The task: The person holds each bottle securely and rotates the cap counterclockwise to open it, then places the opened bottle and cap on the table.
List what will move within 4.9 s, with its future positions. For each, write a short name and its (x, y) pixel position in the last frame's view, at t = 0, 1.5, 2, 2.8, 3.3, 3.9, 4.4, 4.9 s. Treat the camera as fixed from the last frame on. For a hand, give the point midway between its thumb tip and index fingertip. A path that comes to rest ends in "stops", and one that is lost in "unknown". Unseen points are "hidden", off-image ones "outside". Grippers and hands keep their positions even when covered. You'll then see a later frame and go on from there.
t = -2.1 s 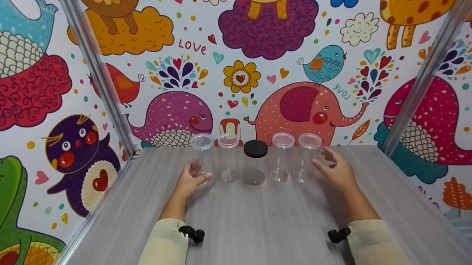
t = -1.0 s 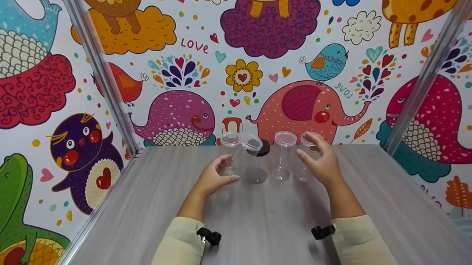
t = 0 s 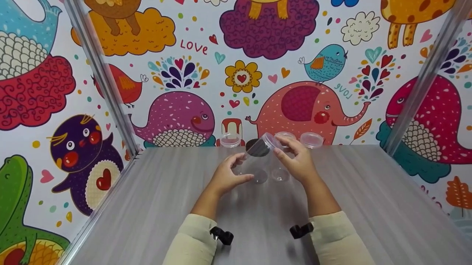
clear screw cap: (272, 142) (274, 144) (279, 149) stops

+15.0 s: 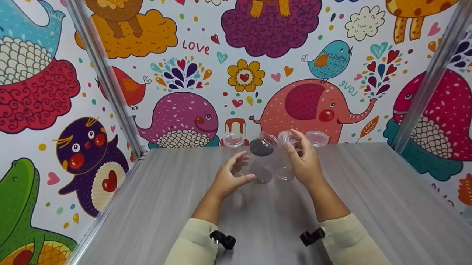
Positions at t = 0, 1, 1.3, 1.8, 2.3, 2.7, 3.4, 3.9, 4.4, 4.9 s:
clear plastic bottle: (255, 156) (208, 144) (193, 146) (174, 155) (170, 159) (169, 158) (163, 158) stops
clear screw cap: (291, 141) (303, 147) (318, 148) (355, 144) (347, 150) (333, 167) (326, 170) stops
left hand: (249, 166) (206, 156) (191, 158) (174, 166) (168, 168) (168, 169) (162, 170) (157, 171) (156, 176) (167, 177)
right hand: (288, 141) (301, 148) (321, 149) (359, 141) (352, 152) (338, 167) (329, 174) (331, 173) (333, 173) (335, 168)

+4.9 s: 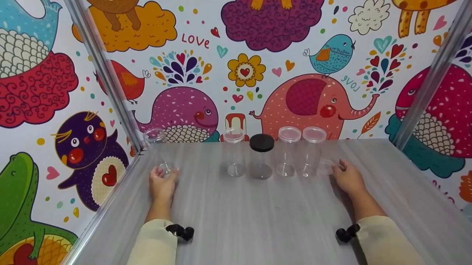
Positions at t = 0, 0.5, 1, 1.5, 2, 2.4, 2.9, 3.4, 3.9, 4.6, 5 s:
clear plastic bottle: (235, 157) (235, 157) (235, 157) (235, 157) (235, 155) (235, 148) (246, 144) (255, 148) (261, 152) (266, 157) (266, 156)
clear screw cap: (235, 135) (235, 135) (235, 135) (235, 135) (234, 135) (238, 127) (256, 124) (269, 129) (278, 135) (284, 142) (283, 140)
left hand: (166, 172) (193, 170) (215, 169) (230, 167) (235, 164) (233, 158) (241, 157) (248, 160) (255, 166) (260, 171) (259, 171)
right hand: (336, 164) (341, 151) (338, 134) (313, 135) (299, 135) (293, 135) (293, 135) (289, 138) (288, 139) (283, 143) (283, 143)

